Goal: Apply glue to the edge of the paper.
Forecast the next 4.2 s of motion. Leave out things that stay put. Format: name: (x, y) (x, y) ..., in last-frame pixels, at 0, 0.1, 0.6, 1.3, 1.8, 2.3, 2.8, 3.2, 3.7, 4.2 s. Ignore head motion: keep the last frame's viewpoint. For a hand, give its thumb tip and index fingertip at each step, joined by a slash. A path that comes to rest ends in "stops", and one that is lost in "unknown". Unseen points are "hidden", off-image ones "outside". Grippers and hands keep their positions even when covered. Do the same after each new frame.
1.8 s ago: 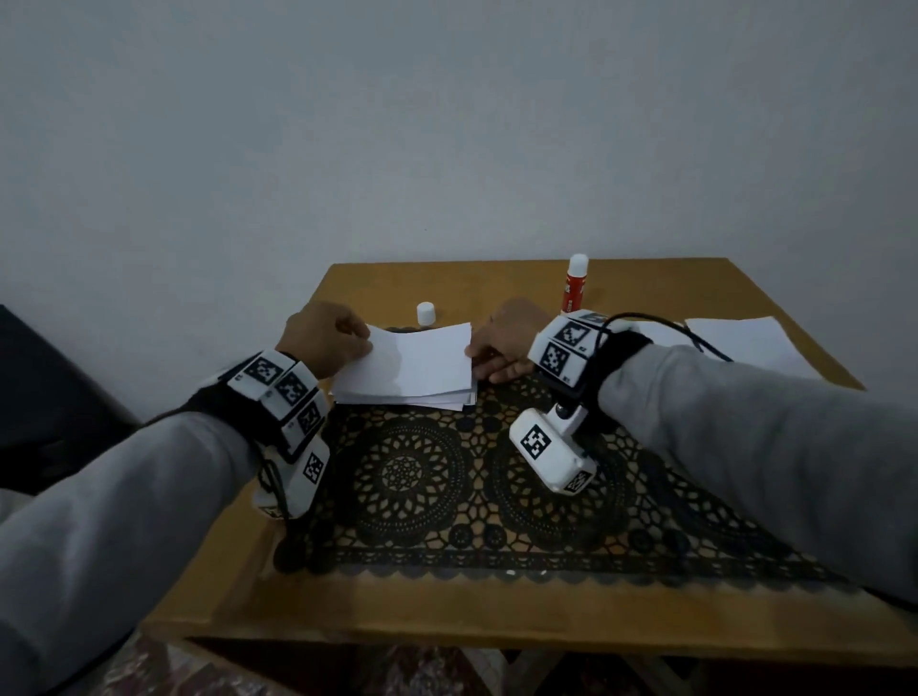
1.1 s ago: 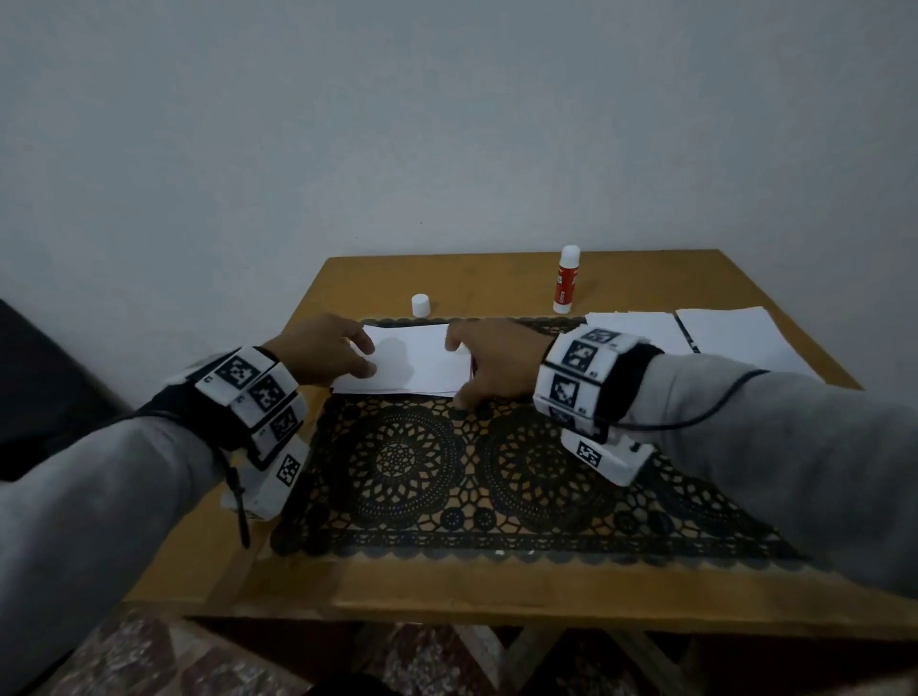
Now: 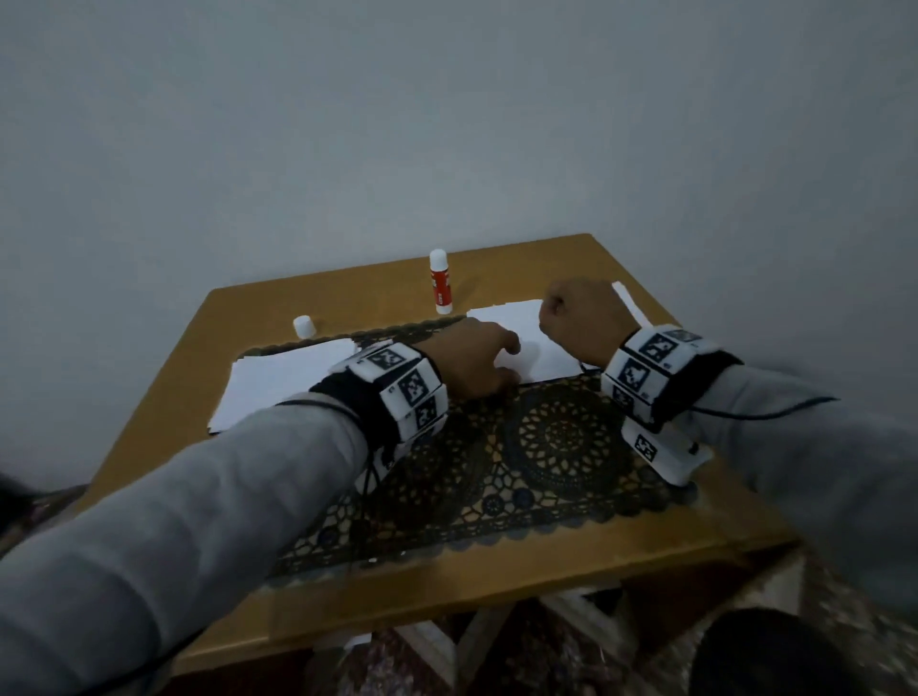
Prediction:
white paper sheet: (528, 342) (532, 337) (539, 338) (422, 442) stops
red and white glue stick: (440, 281) (440, 281) (440, 281) (440, 281) (440, 280) (430, 280) (438, 316) (399, 351) (339, 384) hidden
left hand: (522, 371)/(519, 343) (533, 377)/(529, 344) (506, 354)/(510, 360) (327, 444)/(350, 453) (336, 444)/(371, 451) (334, 476)/(354, 476) (340, 489)/(361, 471) (369, 520)/(384, 453) (365, 523)/(380, 467) (364, 522)/(376, 479)
right hand: (549, 314)/(553, 324) (551, 311)/(552, 323) (560, 305)/(555, 313) (531, 321)/(532, 323) (429, 298)/(446, 295) (429, 292)/(450, 291) (418, 296)/(437, 286) (368, 330)/(394, 330) (322, 372)/(337, 363) (346, 412)/(354, 405)

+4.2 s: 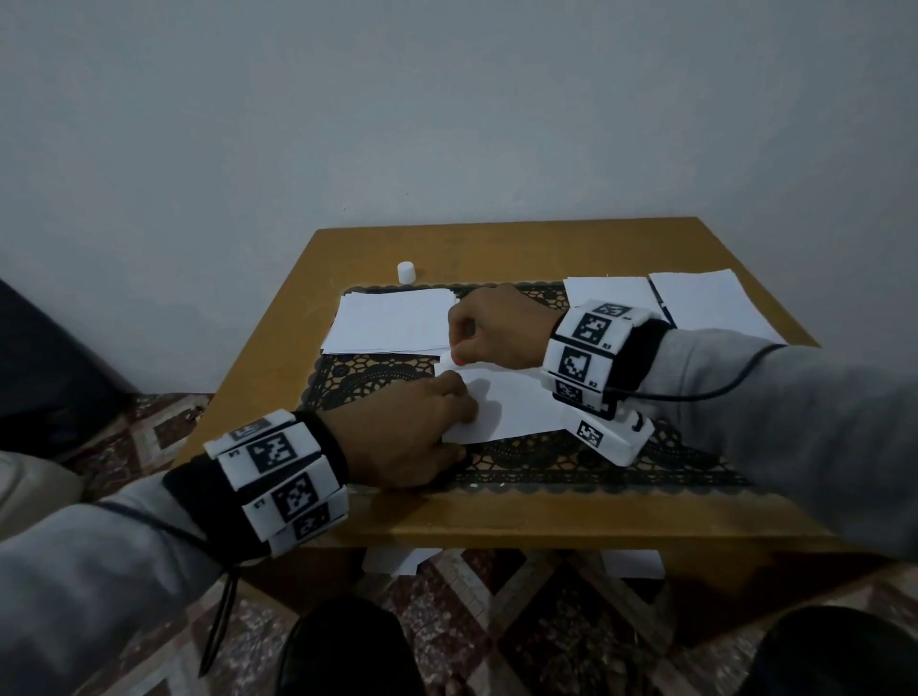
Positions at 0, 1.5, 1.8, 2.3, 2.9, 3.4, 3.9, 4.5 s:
white paper sheet: (508, 400) (508, 400) (508, 400) (508, 400) (512, 402) (494, 412) (493, 417) (481, 403)
red and white glue stick: hidden (570, 338) (561, 347) (594, 408) (642, 382) (584, 333) (540, 356) (536, 455)
left hand: (466, 452)/(474, 419) (488, 419)/(532, 371) (488, 417)/(534, 370) (515, 408)/(533, 379) (513, 395)/(506, 364) (486, 399)/(501, 370) (487, 417)/(494, 372) (499, 343)/(514, 333)
right hand: (452, 353)/(458, 349) (563, 336)/(577, 326) (557, 348)/(565, 340) (577, 397)/(597, 395) (620, 372)/(640, 373) (570, 322)/(577, 328) (531, 348)/(538, 353) (516, 435)/(535, 447)

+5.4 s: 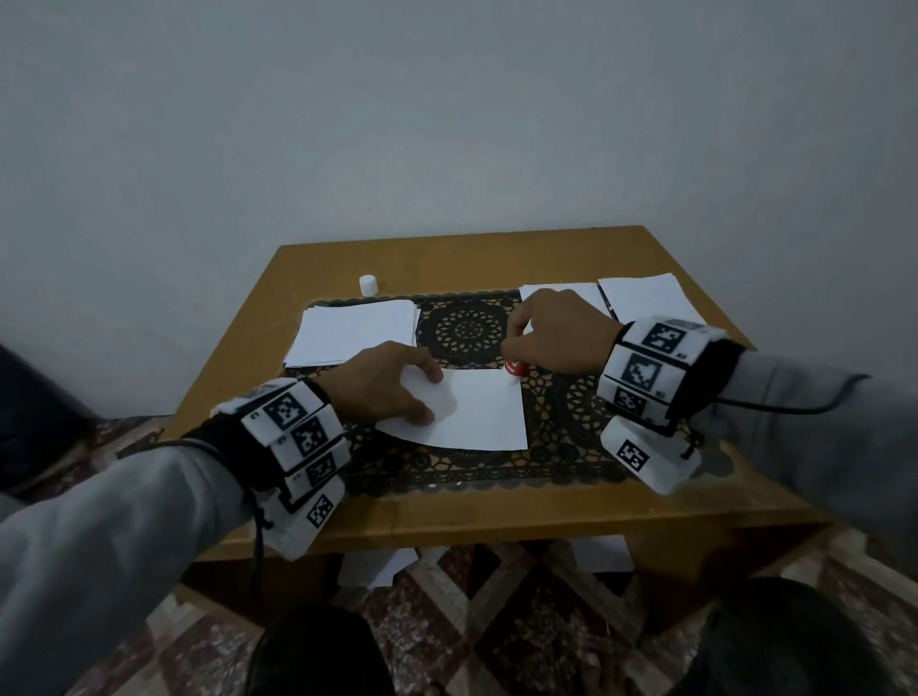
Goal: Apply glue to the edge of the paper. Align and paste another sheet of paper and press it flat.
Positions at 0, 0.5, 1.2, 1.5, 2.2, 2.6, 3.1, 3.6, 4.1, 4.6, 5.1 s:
white paper sheet: (648, 299) (648, 299) (648, 299) (648, 299) (648, 299) (648, 299) (645, 301) (663, 311) (626, 263) (463, 362) (445, 407)
red and white glue stick: (516, 363) (511, 396) (546, 259) (521, 249) (499, 256) stops
left hand: (434, 417)/(442, 380) (442, 422)/(458, 382) (447, 423)/(460, 386) (445, 418)/(460, 387) (446, 414)/(464, 383) (444, 417)/(462, 388) (442, 417)/(461, 387) (444, 415)/(462, 383) (453, 398)/(455, 365) (415, 345)/(396, 359) (399, 384)/(366, 401)
right hand: (500, 343)/(513, 356) (494, 381)/(506, 398) (540, 289)/(543, 275) (511, 275)/(522, 255) (520, 268)/(532, 250) (646, 331)/(650, 306) (637, 342)/(632, 328) (661, 313)/(667, 313) (629, 238)/(628, 231) (524, 350)/(537, 349) (514, 401)/(531, 405)

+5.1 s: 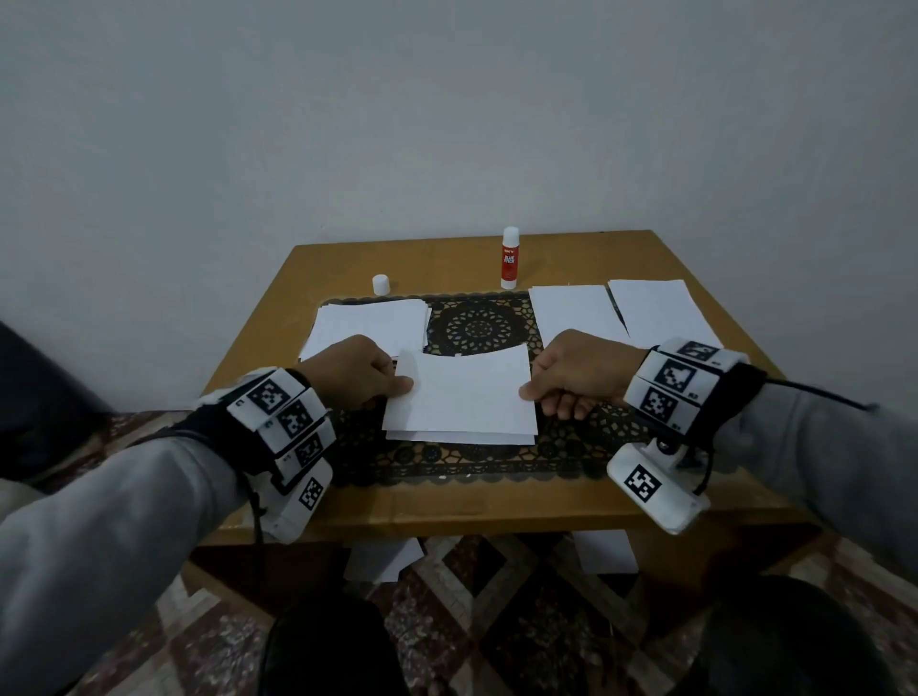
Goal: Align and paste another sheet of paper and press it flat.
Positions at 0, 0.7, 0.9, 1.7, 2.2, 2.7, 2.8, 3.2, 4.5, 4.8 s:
left hand: (410, 380)/(379, 395) (410, 391)/(381, 397) (411, 392)/(382, 398) (421, 426)/(436, 376) (419, 427)/(437, 375) (421, 430)/(437, 375) (433, 435)/(446, 379) (485, 431)/(478, 380) (490, 524)/(479, 441) (483, 502)/(472, 426)
right hand: (522, 398)/(539, 402) (516, 405)/(538, 409) (517, 406)/(538, 409) (476, 491)/(479, 429) (501, 477)/(505, 396) (486, 476)/(486, 402) (492, 435)/(494, 374) (503, 422)/(500, 361) stops

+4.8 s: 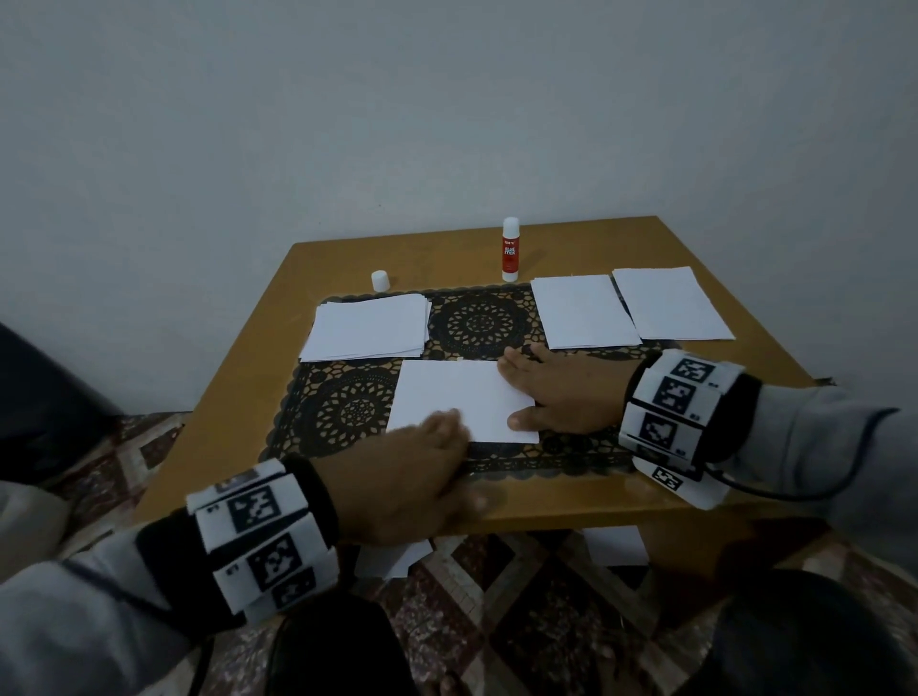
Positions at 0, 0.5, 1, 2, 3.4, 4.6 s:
white paper sheet: (462, 399) (462, 399) (462, 399) (462, 399) (363, 324) (366, 321)
left hand: (487, 504)/(475, 425) (434, 417)/(429, 380) (455, 408)/(453, 355) (453, 409)/(442, 363) (328, 342)/(328, 314) (563, 331)/(561, 302)
right hand: (510, 420)/(503, 359) (502, 431)/(502, 359) (495, 436)/(505, 362) (501, 467)/(502, 394) (427, 312)/(433, 319) (610, 307)/(616, 318)

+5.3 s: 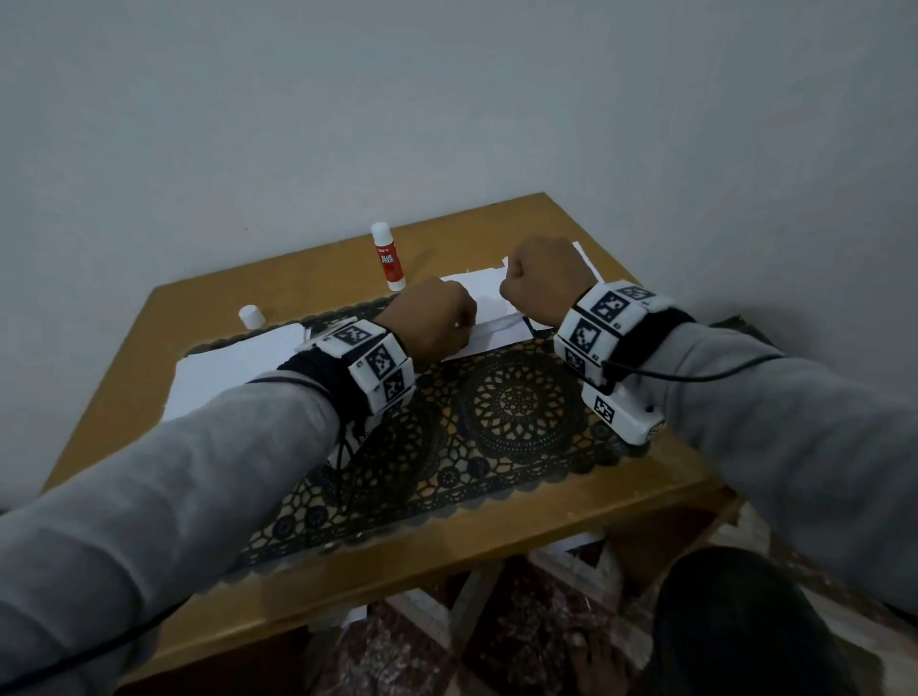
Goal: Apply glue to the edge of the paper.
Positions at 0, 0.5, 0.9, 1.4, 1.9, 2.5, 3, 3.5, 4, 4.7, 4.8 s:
white paper sheet: (489, 304) (419, 393) (380, 432) stops
red and white glue stick: (387, 257) (387, 257) (387, 257) (387, 256) (325, 358) (321, 382) (424, 354) (414, 362) (427, 402) (469, 362) (471, 374)
left hand: (464, 325)/(467, 328) (320, 387)/(349, 390) (266, 435)/(324, 424) (315, 454)/(326, 445) (339, 503)/(337, 445) (348, 508)/(341, 442) (361, 448)/(374, 421) (386, 446)/(406, 388) (386, 442)/(407, 385) (389, 442)/(373, 384) (391, 441)/(373, 385)
right hand: (516, 283)/(525, 292) (512, 288)/(516, 301) (448, 283)/(447, 283) (378, 276)/(390, 272) (306, 358)/(325, 355) (306, 388)/(323, 383) (406, 354)/(425, 353) (392, 351)/(406, 355) (407, 399)/(428, 407) (447, 346)/(466, 340) (449, 354)/(469, 349)

